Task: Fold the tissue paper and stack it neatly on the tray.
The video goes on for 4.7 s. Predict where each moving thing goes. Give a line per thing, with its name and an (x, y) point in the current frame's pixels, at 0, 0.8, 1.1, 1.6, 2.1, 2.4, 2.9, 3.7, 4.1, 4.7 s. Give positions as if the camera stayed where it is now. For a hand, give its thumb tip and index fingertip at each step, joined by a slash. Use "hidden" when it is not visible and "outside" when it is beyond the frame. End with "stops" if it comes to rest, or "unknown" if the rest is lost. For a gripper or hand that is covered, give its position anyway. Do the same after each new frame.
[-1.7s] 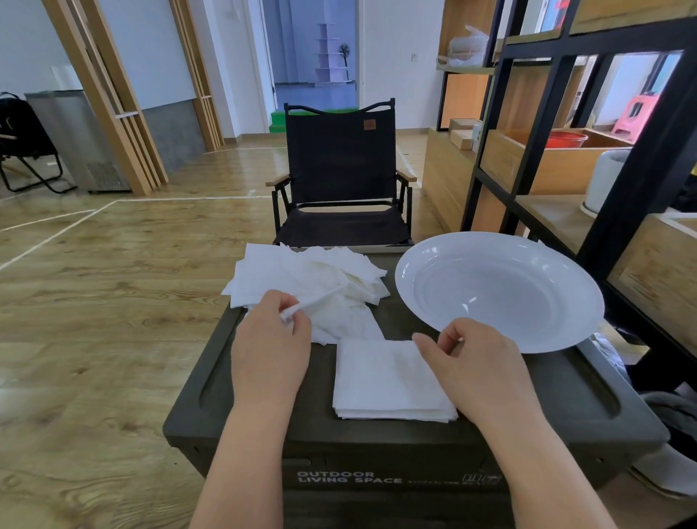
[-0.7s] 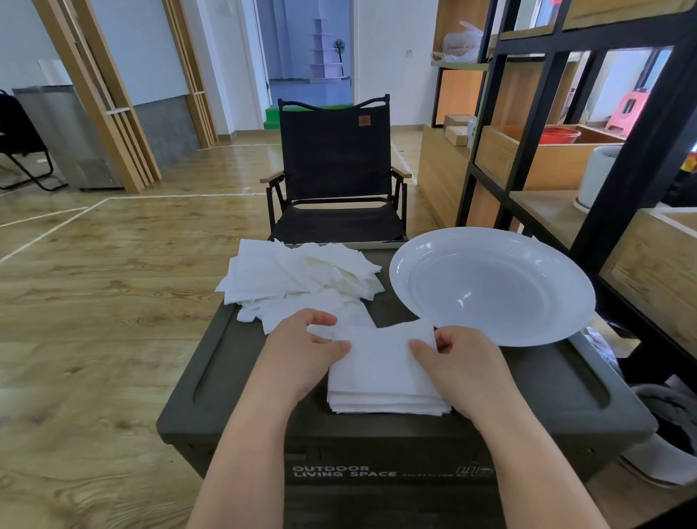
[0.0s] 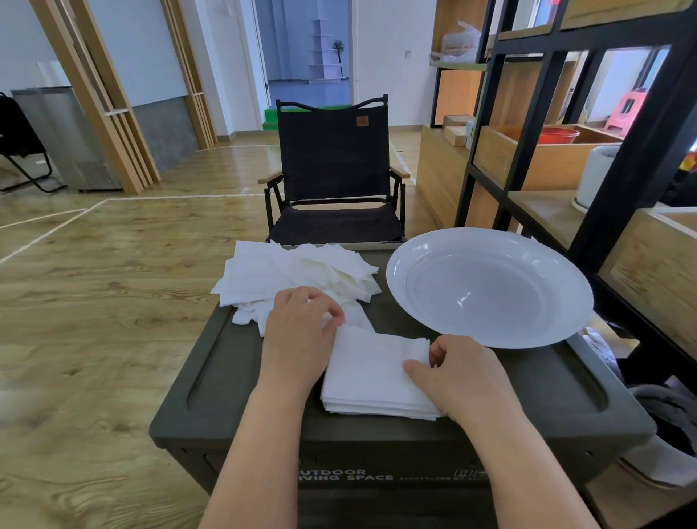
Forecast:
white tissue: (346, 315) (346, 266) (369, 317) (399, 323) (384, 336) (377, 357) (372, 371) (365, 384) stops
white tissue: hidden hidden hidden hidden hidden (307, 317) (307, 317) (313, 317) (351, 308) (381, 296)
left hand: (325, 310)/(335, 303) (329, 261)/(331, 263) (376, 300)/(363, 263) (382, 307)/(371, 313) (357, 284)/(376, 296) (351, 329)/(343, 349) (343, 338)/(332, 359) (299, 308)/(299, 311) (338, 292)/(355, 294) (374, 295)/(382, 284)
right hand: (408, 352)/(433, 369) (382, 316)/(417, 269) (386, 317)/(385, 312) (412, 295)/(406, 288) (420, 297)/(408, 309) (414, 320)/(430, 350) (411, 339)/(427, 362) (399, 334)/(419, 336) (362, 313)/(360, 301) (373, 303)/(374, 289)

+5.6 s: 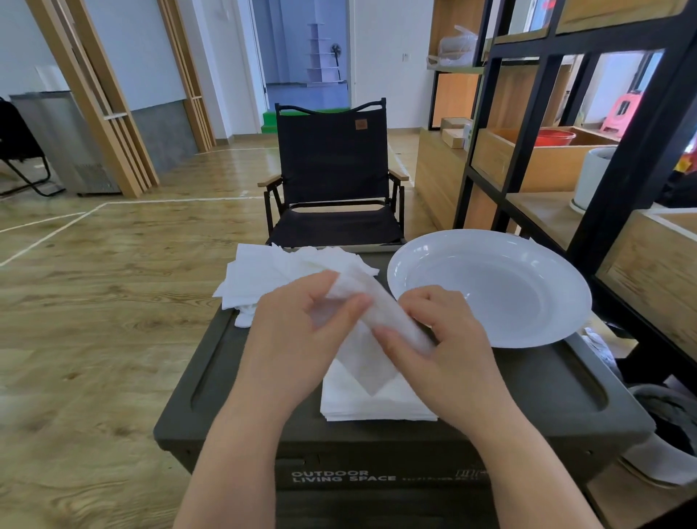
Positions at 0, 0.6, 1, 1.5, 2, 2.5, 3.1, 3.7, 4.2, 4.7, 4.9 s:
white tissue: (368, 330) (371, 359) (367, 373) stops
white tissue: hidden (320, 316) (320, 316) (320, 316) (319, 316) (390, 306) (390, 313) (369, 335) (386, 329) (387, 330) (393, 332)
left hand: (369, 291)/(362, 302) (339, 323)/(322, 349) (311, 329)/(293, 328) (298, 308)/(296, 314) (300, 299)/(302, 306) (354, 312)/(351, 308) (347, 285)/(352, 288) (343, 277)/(336, 248) (380, 300)/(371, 268) (375, 308)/(378, 298) (380, 309)/(380, 299)
right hand: (381, 319)/(383, 322) (407, 335)/(439, 372) (406, 347)/(427, 359) (394, 324)/(413, 345) (391, 323)/(406, 345) (394, 296)/(381, 281) (384, 321)/(381, 310) (393, 318)/(382, 308) (415, 290)/(395, 303) (394, 313)/(421, 257) (408, 303)/(404, 295)

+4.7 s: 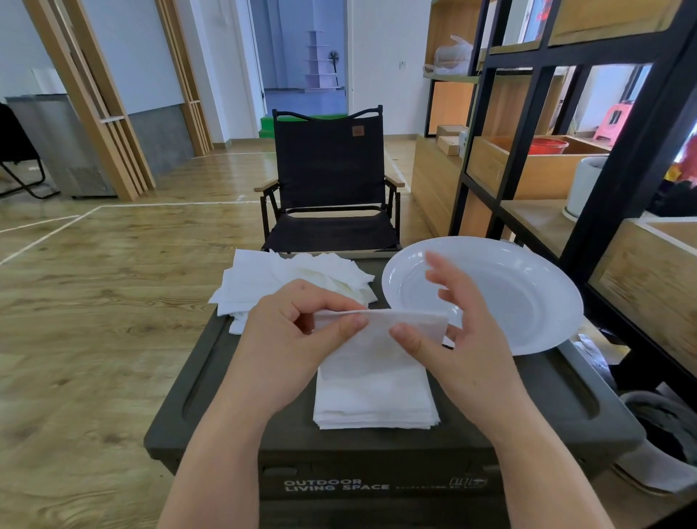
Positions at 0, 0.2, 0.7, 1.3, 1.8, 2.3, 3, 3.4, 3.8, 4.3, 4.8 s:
white tissue: (378, 340) (383, 342) (375, 354) (353, 382) (353, 382) (353, 382) (353, 382) hidden hidden hidden hidden
white tissue: hidden hidden hidden (312, 325) (310, 319) (301, 322) (376, 325) (371, 357) (370, 362) (367, 372) (369, 371)
left hand: (368, 317)/(371, 306) (373, 318)/(373, 308) (339, 306)/(326, 347) (298, 329)/(279, 335) (298, 315)/(293, 319) (253, 300)/(261, 301) (359, 309)/(363, 305) (334, 315)/(335, 335) (335, 330)/(323, 337) (331, 354)/(319, 374) (303, 330)/(301, 370)
right hand: (387, 321)/(414, 265) (401, 311)/(397, 304) (402, 317)/(407, 340) (392, 344)/(408, 350) (378, 335)/(385, 320) (366, 344)/(373, 283) (393, 312)/(386, 317) (403, 321)/(409, 352) (402, 334)/(417, 302) (403, 347)/(412, 324) (425, 347)/(440, 385)

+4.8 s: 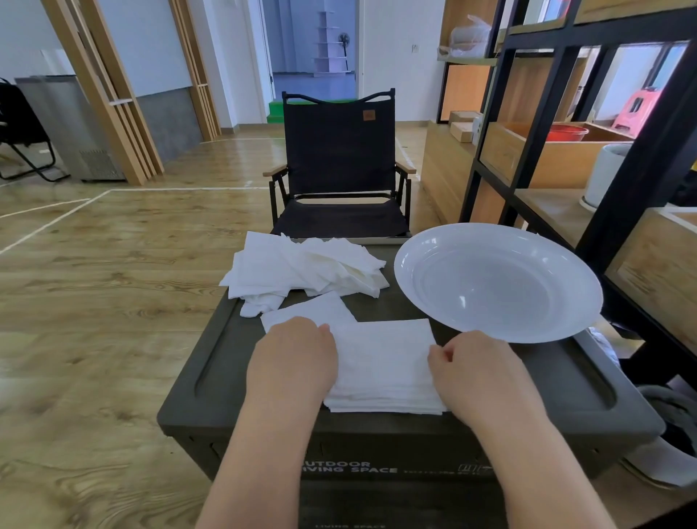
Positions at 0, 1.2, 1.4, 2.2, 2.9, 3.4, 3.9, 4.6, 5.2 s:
white tissue: (381, 356) (381, 370) hidden hidden hidden hidden hidden hidden hidden
white tissue: (311, 314) (390, 324) (394, 327) (375, 356) (369, 355) (369, 355) (369, 355) hidden hidden
white tissue: hidden hidden hidden (269, 265) (267, 262) (299, 295) (375, 291) (380, 340) (380, 360)
left hand: (315, 314)/(312, 353) (379, 330)/(367, 317) (386, 318)/(374, 304) (325, 326)/(304, 342) (275, 290)/(261, 267) (293, 274)/(293, 268) (340, 268)/(345, 234) (338, 309)/(331, 337) (300, 315)/(291, 296)
right hand: (439, 333)/(454, 372) (396, 319)/(392, 292) (405, 302)/(403, 299) (414, 328)/(430, 339) (398, 307)/(414, 316) (373, 315)/(390, 295) (397, 289)/(390, 276) (420, 320)/(423, 345) (419, 324)/(437, 345)

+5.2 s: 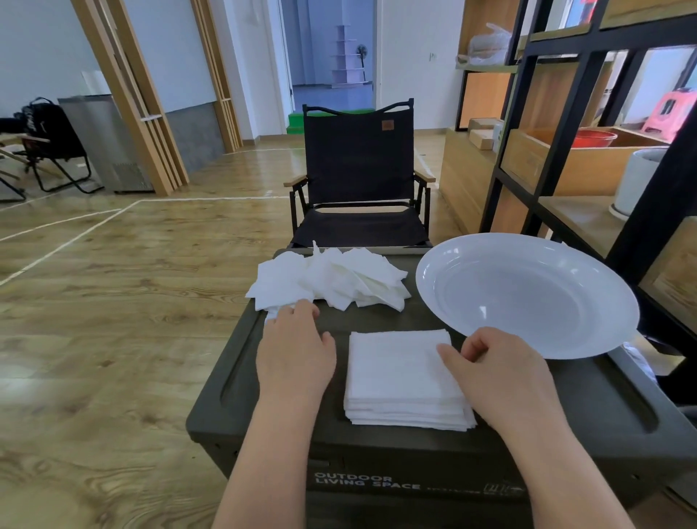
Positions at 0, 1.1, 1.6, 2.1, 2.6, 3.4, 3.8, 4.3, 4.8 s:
white tissue: hidden (412, 320) (397, 366) (400, 360) (400, 360) hidden hidden hidden hidden
white tissue: hidden hidden (371, 266) (379, 265) (394, 280) (398, 348) (402, 362) stops
white tissue: hidden hidden hidden hidden hidden (383, 275) (383, 275) (383, 275) (403, 282)
left hand: (323, 326)/(314, 306) (368, 288)/(376, 300) (360, 334)/(355, 351) (355, 274)/(358, 254) (365, 272)/(371, 273) (358, 322)/(360, 336) (351, 325)/(338, 368) (357, 287)/(342, 307) (388, 268)/(383, 255)
right hand: (443, 336)/(461, 358) (454, 293)/(441, 295) (434, 336)/(438, 344) (442, 321)/(457, 334) (422, 321)/(445, 275) (441, 334)/(465, 370) (453, 337)/(466, 372) (458, 333)/(475, 376) (474, 306)/(488, 289)

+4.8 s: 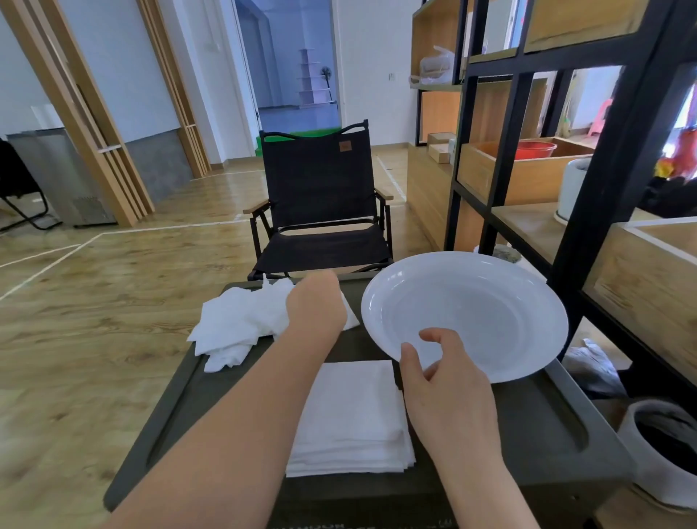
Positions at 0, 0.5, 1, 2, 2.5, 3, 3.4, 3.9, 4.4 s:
white tissue: (347, 312) (328, 356) (287, 391) (284, 391) (326, 401) (329, 409) (326, 406) (326, 406) hidden
white tissue: hidden hidden hidden hidden (285, 311) (285, 311) (291, 304) (289, 308) (328, 367)
left hand: (332, 299)/(328, 286) (280, 327)/(299, 317) (248, 348)/(248, 326) (268, 347)/(280, 347) (300, 360)/(292, 386) (301, 365)/(283, 368) (285, 318)/(279, 332) (278, 298)/(281, 320) (348, 402)/(290, 284)
right hand: (403, 338)/(419, 319) (351, 345)/(348, 331) (326, 373)/(324, 381) (337, 339)/(325, 345) (370, 361)/(396, 405) (373, 372)/(389, 388) (371, 345)/(382, 360) (348, 361)/(360, 325) (346, 351)/(329, 357)

